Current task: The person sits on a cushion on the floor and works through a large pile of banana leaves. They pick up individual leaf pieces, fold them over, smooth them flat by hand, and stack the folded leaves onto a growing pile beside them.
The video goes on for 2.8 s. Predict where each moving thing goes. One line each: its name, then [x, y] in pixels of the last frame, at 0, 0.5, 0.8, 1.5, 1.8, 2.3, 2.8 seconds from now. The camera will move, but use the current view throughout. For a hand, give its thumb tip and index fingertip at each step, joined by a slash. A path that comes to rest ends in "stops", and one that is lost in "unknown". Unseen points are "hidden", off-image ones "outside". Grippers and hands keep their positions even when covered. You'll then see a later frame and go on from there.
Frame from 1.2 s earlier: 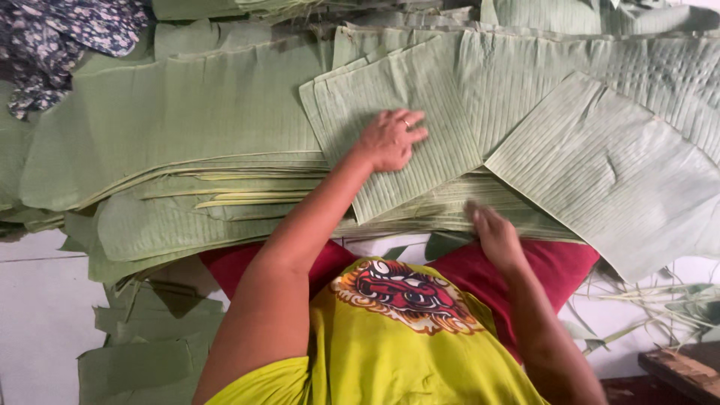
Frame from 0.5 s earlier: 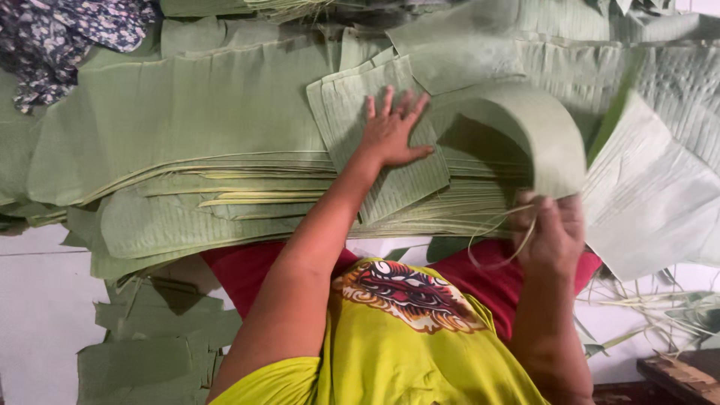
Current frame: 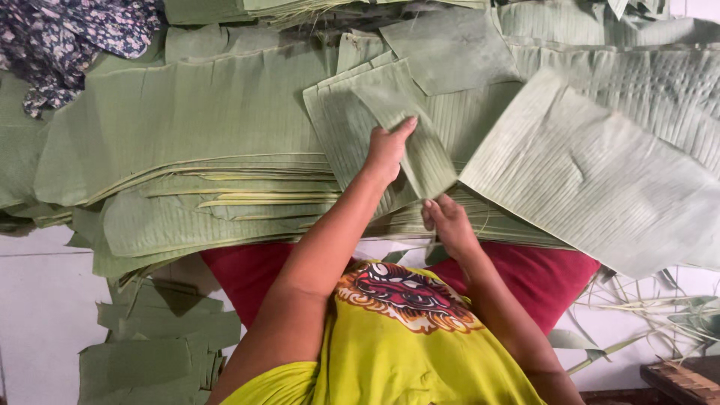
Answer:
long pale banana leaf sheet: [596, 180] [570, 175] [581, 179] [465, 111] [448, 116] stops
narrow banana leaf strip: [407, 133] [289, 78] [222, 130] [264, 64] stops
left hand: [413, 116]/[413, 112] [295, 80]/[283, 75] [207, 132]/[152, 107] [418, 140]/[422, 107] [412, 132]/[411, 103] [405, 146]/[407, 118] [407, 149]/[411, 123]
right hand: [427, 203]/[423, 207] [438, 215]/[433, 222] [501, 207]/[492, 208] [456, 195]/[448, 203] [421, 219]/[419, 219] [386, 251]/[390, 259] [520, 242]/[528, 244]

